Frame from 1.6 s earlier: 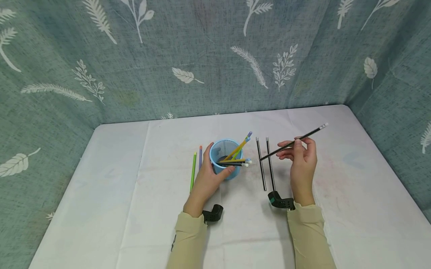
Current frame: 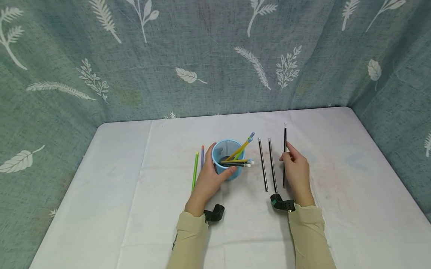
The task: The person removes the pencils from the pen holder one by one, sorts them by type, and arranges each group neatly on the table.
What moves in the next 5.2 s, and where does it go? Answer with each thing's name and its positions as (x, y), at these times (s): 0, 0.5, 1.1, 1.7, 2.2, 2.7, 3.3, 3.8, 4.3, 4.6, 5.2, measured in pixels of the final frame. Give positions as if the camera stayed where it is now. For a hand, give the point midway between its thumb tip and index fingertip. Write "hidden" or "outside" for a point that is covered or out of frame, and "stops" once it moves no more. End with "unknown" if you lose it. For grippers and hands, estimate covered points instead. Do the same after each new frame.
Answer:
black striped pencil with white eraser: (285, 155) (283, 157) (280, 161) stops
right hand: (278, 147) (277, 149) (272, 154) (272, 157) (273, 150) (267, 149) (258, 149) (244, 152) (237, 155) (234, 156) (230, 157)

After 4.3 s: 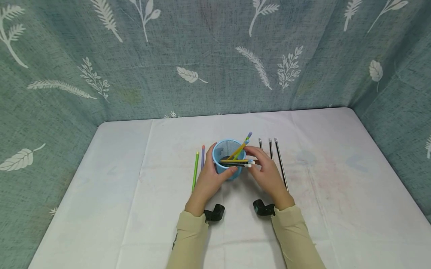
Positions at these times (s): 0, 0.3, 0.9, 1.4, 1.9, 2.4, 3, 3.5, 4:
left hand: (218, 155) (218, 155) (215, 155) (218, 155) (217, 154) (225, 159) (227, 158) stops

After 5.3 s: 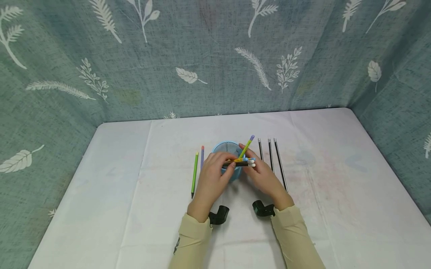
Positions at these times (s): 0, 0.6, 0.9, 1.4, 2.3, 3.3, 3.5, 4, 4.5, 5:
yellow pencil with blue eraser: (232, 160) (228, 160) (225, 158) (220, 154) (198, 150) (188, 153) (188, 155) (183, 160) (184, 169) (186, 173)
left hand: (228, 161) (225, 159) (220, 157) (213, 152) (192, 145) (183, 146) (181, 148) (179, 152) (180, 158) (183, 162)

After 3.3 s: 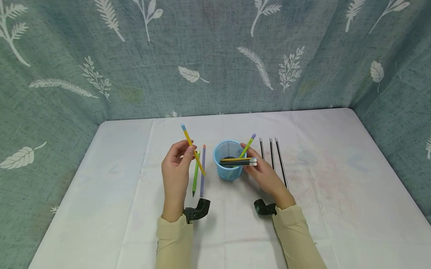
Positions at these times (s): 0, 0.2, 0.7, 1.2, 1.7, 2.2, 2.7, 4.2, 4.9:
yellow pencil with blue eraser: (193, 150) (192, 153) (188, 160) (188, 168) (191, 172) stops
left hand: (185, 145) (182, 147) (180, 151) (181, 156) (184, 160) (186, 161) (190, 159) (210, 150) (217, 155)

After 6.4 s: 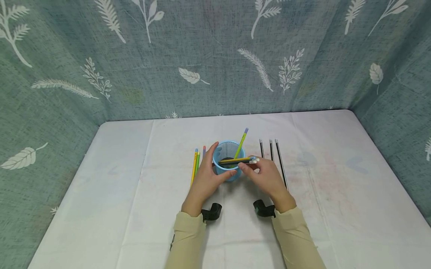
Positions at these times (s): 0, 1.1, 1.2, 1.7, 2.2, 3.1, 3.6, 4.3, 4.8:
black striped pencil with white eraser: (238, 163) (241, 157) (242, 157) (248, 153) (261, 150) (292, 147) (296, 150) (290, 156) (284, 163)
right hand: (232, 165) (237, 158) (237, 159) (245, 155) (258, 146) (291, 139) (294, 139) (284, 144) (276, 153)

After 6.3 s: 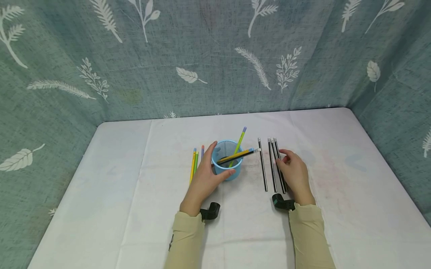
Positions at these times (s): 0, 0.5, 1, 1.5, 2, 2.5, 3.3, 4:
right hand: (269, 154) (270, 150) (263, 146) (252, 149) (232, 153) (226, 157) stops

